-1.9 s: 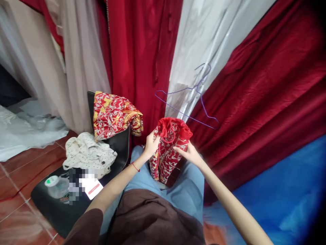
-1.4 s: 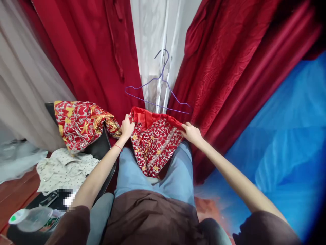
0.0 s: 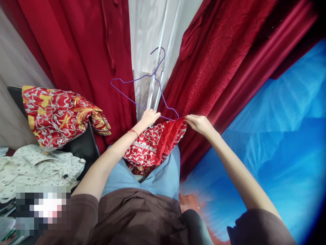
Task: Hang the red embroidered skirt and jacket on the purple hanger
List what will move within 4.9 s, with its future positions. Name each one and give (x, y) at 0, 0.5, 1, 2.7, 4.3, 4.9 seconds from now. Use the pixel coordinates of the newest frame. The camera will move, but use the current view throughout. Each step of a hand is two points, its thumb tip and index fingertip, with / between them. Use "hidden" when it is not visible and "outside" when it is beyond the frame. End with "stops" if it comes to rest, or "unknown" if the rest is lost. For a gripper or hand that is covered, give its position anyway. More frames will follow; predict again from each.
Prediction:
red embroidered skirt: (153, 144) (153, 145) (153, 143) (144, 138) (148, 131) (146, 133)
purple wire hanger: (149, 88) (146, 89) (146, 87) (146, 87) (155, 87) (156, 88)
left hand: (159, 116)/(157, 117) (157, 116)/(156, 117) (159, 116)/(158, 117) (112, 104)/(108, 102) (117, 83)/(114, 85) (120, 94)/(123, 91)
right hand: (185, 120)/(185, 122) (182, 121)/(180, 122) (175, 112)/(175, 114) (167, 98)/(169, 99) (189, 91)/(185, 98) (175, 108)/(173, 100)

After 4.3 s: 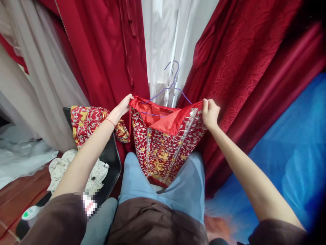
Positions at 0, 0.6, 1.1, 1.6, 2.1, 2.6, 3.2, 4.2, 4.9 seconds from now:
red embroidered skirt: (164, 140) (162, 142) (165, 143) (162, 142) (158, 143) (160, 142) (163, 139) stops
left hand: (134, 98)/(132, 99) (137, 106)/(140, 104) (147, 107)/(142, 107) (147, 104)/(147, 108) (146, 106)/(148, 106) (145, 104)/(146, 105) (153, 103)/(148, 106) (152, 102)/(153, 101) (153, 104)/(154, 103)
right hand: (205, 98)/(202, 105) (191, 116)/(188, 108) (175, 129)/(168, 123) (151, 109)/(145, 107) (144, 84)/(148, 83) (159, 104)/(161, 98) (159, 102)/(160, 105) (168, 116)/(167, 115) (147, 130)/(147, 133)

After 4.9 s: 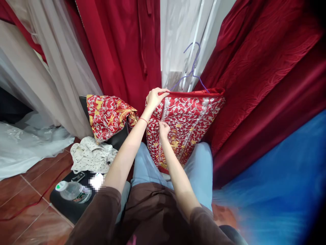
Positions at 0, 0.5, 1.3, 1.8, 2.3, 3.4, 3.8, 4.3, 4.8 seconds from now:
left hand: (168, 93)/(169, 92) (168, 94)/(169, 93) (168, 94)/(169, 93) (168, 94)/(169, 93) (168, 94)/(169, 93) (168, 95)/(169, 93) (168, 95)/(169, 93) (161, 121)/(158, 119) (164, 121)/(161, 120)
right hand: (159, 121)/(159, 124) (160, 123)/(160, 126) (161, 120)/(161, 125) (160, 120)/(162, 123) (161, 119)/(162, 123) (162, 115)/(163, 119) (163, 115)/(162, 117) (162, 116)/(161, 118) (164, 97)/(162, 101)

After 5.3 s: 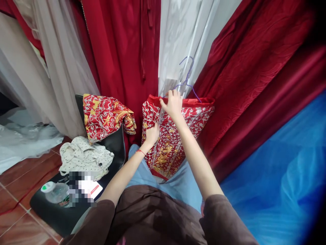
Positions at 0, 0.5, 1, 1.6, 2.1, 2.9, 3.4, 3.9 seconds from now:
left hand: (159, 126)/(156, 125) (157, 127)/(157, 127) (154, 134)/(161, 137) (159, 134)/(161, 136) (164, 136)/(168, 138) (158, 136)/(162, 141) unknown
right hand: (160, 98)/(164, 98) (160, 106)/(159, 107) (163, 139)/(157, 140) (165, 146)/(162, 144) (165, 144)/(164, 144) (166, 144)/(164, 143) (162, 133)/(162, 130) (159, 132)/(157, 133)

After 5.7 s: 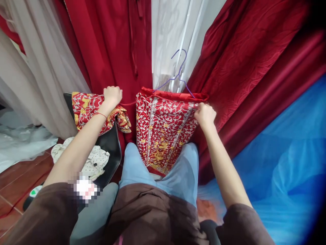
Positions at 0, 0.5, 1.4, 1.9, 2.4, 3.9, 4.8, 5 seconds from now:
left hand: (122, 90)/(120, 93) (153, 94)/(152, 96) (143, 90)/(144, 92) (158, 104)/(157, 104) (158, 106)/(154, 107) (143, 92)/(141, 87) (139, 93)/(139, 87) (139, 93)/(139, 86)
right hand: (199, 109)/(197, 107) (155, 96)/(154, 99) (161, 101)/(162, 102) (155, 98)/(152, 97) (155, 102)/(152, 102) (167, 95)/(166, 93) stops

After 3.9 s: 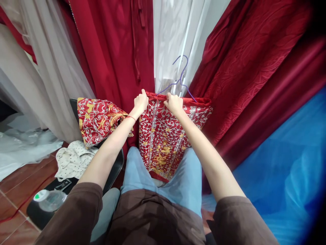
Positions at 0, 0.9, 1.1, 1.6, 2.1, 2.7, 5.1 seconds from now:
red embroidered skirt: (167, 135) (168, 135) (168, 135) (167, 135) (168, 133) (170, 132) (188, 133)
red and gold embroidered jacket: (99, 120) (99, 120) (99, 120) (99, 120) (99, 120) (99, 120) (165, 128)
left hand: (145, 96)/(142, 92) (141, 98)/(141, 92) (141, 97)/(141, 91) (145, 98)/(147, 92) (148, 98)/(148, 93) (146, 94)/(146, 94) (167, 129)/(168, 133)
right hand: (168, 100)/(167, 98) (168, 100)/(168, 97) (169, 99)/(168, 96) (173, 104)/(173, 99) (202, 107)/(203, 107) (201, 101)/(203, 102) (168, 92)/(172, 94)

